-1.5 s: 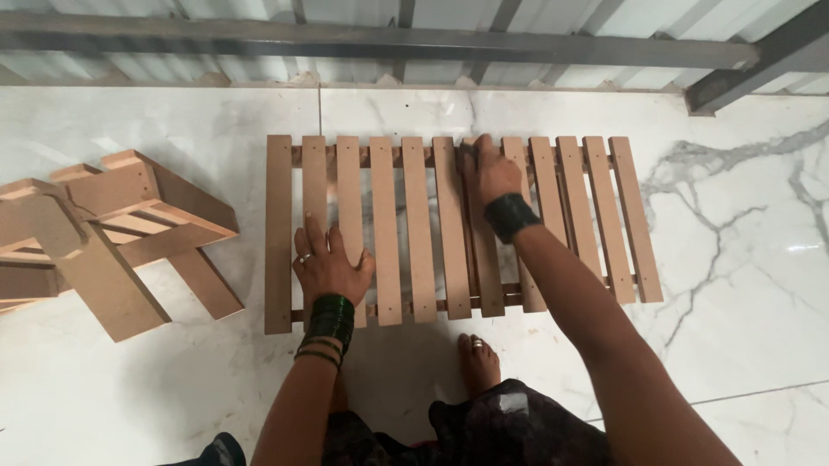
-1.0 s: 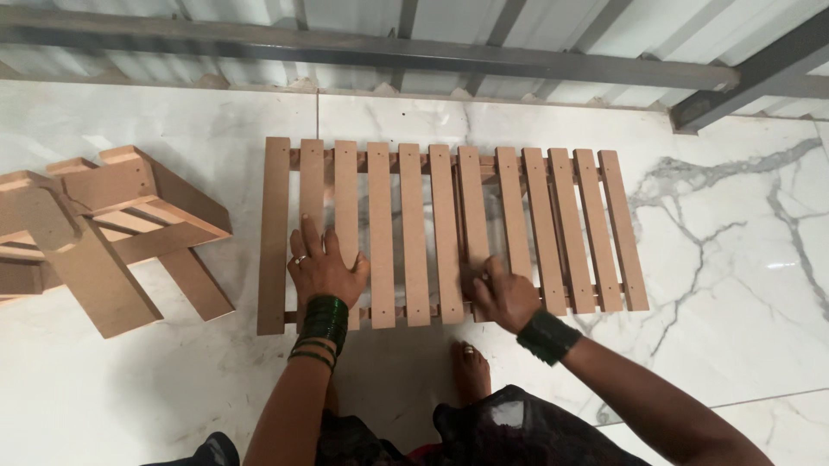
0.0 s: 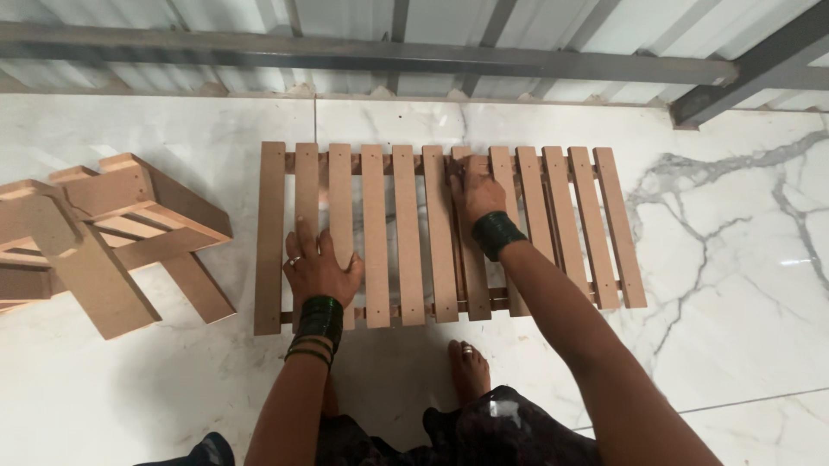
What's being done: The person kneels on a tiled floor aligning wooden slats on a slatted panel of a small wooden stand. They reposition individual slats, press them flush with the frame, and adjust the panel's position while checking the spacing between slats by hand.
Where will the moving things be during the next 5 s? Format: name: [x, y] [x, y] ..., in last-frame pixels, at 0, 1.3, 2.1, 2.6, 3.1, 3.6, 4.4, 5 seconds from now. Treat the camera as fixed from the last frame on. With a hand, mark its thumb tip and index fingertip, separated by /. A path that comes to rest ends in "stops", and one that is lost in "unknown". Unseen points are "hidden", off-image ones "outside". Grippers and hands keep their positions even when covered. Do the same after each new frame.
small dark piece of sandpaper: [456, 170] [454, 165] [460, 271] [433, 294] [433, 229] [454, 158] [430, 273] [430, 214]
right hand: [451, 172]/[461, 159] [454, 154]/[462, 147] [476, 267]/[477, 257] [438, 302]/[442, 284] [429, 240]/[432, 234] [455, 155]/[466, 135] [429, 278]/[430, 263] [429, 218]/[435, 214]

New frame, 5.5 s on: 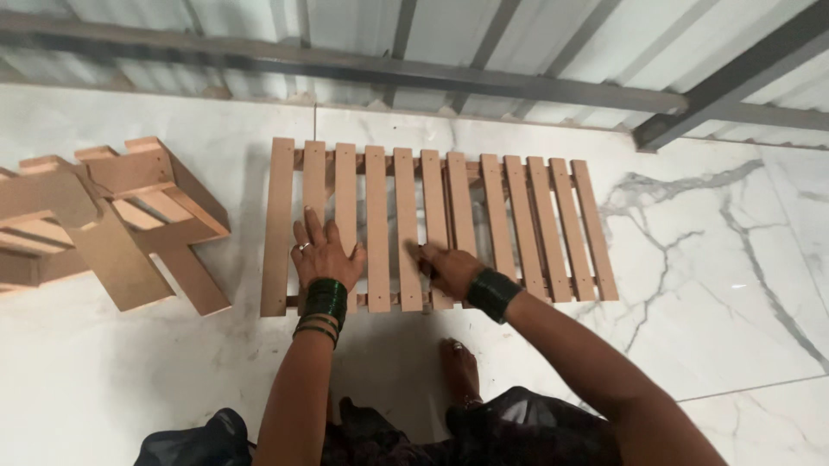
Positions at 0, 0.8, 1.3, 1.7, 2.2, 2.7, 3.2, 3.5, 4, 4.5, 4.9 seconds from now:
small dark piece of sandpaper: [422, 258] [430, 264] [433, 252] [427, 210] [430, 262] [422, 175] [426, 257] [424, 190] [420, 244] [425, 195] [420, 211]
right hand: [428, 279]/[420, 257] [426, 277]/[428, 255] [429, 260]/[446, 249] [427, 211]/[436, 207] [429, 263]/[435, 259] [418, 179]/[426, 171] [427, 267]/[432, 262] [425, 191]/[431, 189] [428, 254]/[429, 249] [425, 198]/[432, 194] [425, 216]/[428, 213]

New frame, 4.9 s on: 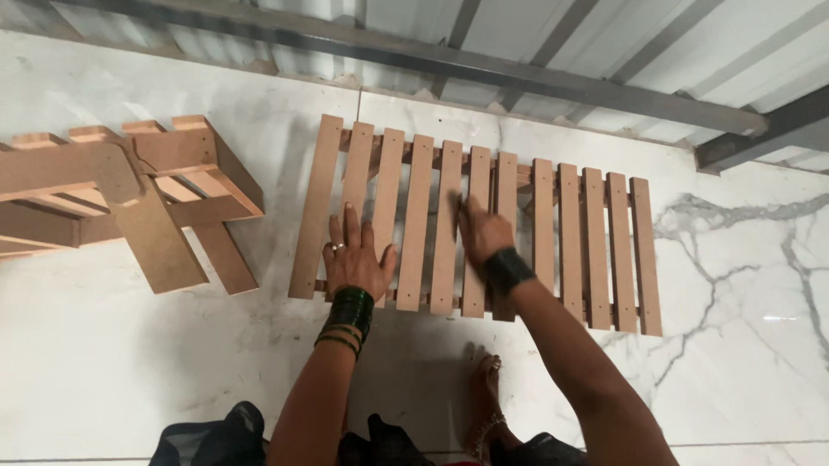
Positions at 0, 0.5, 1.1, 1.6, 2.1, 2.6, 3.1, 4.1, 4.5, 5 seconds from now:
small dark piece of sandpaper: [459, 207] [454, 263] [477, 266] [456, 253] [449, 274] [448, 192] [443, 228] [445, 212] [451, 285] [446, 163]
left hand: [390, 248]/[362, 222] [391, 237]/[363, 212] [413, 248]/[378, 220] [386, 255]/[362, 218] [374, 245]/[343, 218] [374, 254]/[341, 227] stops
right hand: [463, 213]/[467, 210] [455, 271]/[462, 265] [480, 270]/[488, 262] [458, 261]/[470, 254] [452, 281]/[461, 272] [450, 190]/[461, 183] [449, 238]/[454, 234] [448, 213]/[453, 213] [450, 285]/[455, 277] [444, 165]/[453, 157]

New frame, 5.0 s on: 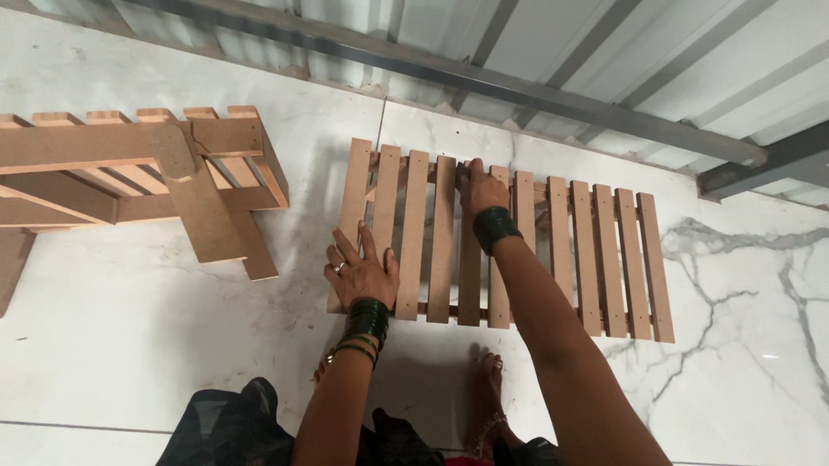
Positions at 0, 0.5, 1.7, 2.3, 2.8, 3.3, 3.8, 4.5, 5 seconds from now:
small dark piece of sandpaper: [462, 173] [458, 279] [456, 284] [459, 191] [455, 286] [432, 249] [437, 173] [432, 258] [432, 236]
right hand: [460, 175]/[469, 168] [463, 285]/[467, 277] [458, 288]/[462, 282] [459, 194]/[464, 191] [458, 287]/[462, 278] [438, 244]/[444, 236] [439, 159]/[444, 162] [435, 251]/[440, 245] [432, 230]/[437, 226]

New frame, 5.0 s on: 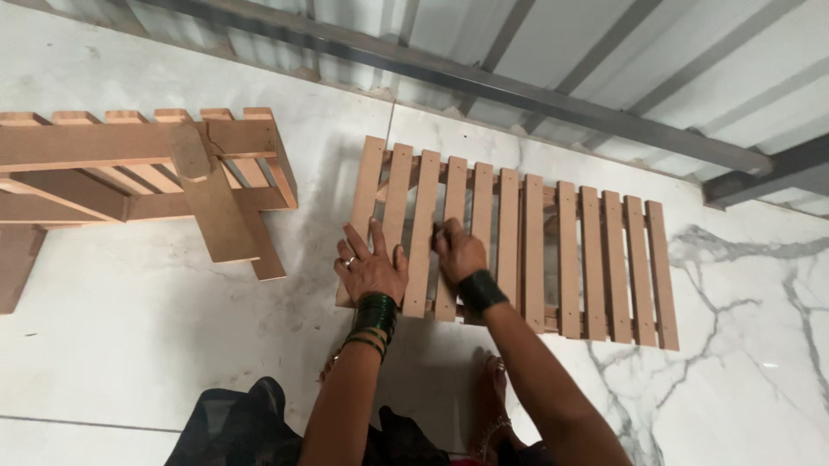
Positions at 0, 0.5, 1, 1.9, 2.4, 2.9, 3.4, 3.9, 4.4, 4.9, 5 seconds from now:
small dark piece of sandpaper: [438, 238] [426, 265] [425, 257] [419, 264] [422, 271] [430, 269] [440, 189] [439, 241] [435, 270] [431, 285] [434, 290]
left hand: [399, 250]/[370, 220] [397, 243]/[367, 203] [386, 268]/[361, 216] [355, 273]/[347, 254] [398, 277]/[406, 208] [409, 255]/[400, 211] [396, 266]/[392, 226] stops
right hand: [438, 232]/[443, 228] [425, 268]/[434, 264] [417, 263]/[428, 246] [413, 276]/[426, 257] [419, 281]/[429, 265] [431, 275]/[436, 264] [439, 197]/[444, 193] [445, 246]/[452, 236] [437, 279]/[441, 269] [428, 289]/[435, 280] [435, 290]/[442, 282]

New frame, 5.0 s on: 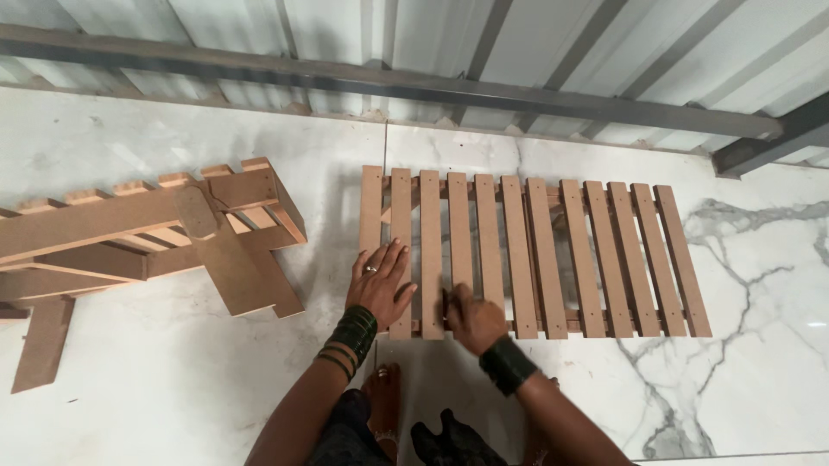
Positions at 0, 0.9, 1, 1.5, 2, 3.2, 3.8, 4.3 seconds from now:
small dark piece of sandpaper: [448, 303] [451, 294] [449, 285] [445, 239] [449, 287] [455, 305] [455, 301] [442, 292]
right hand: [450, 303]/[456, 294] [453, 297]/[457, 287] [453, 286]/[456, 275] [449, 243]/[454, 240] [453, 288]/[455, 278] [462, 309]/[465, 294] [464, 302]/[456, 283] [450, 315]/[444, 301]

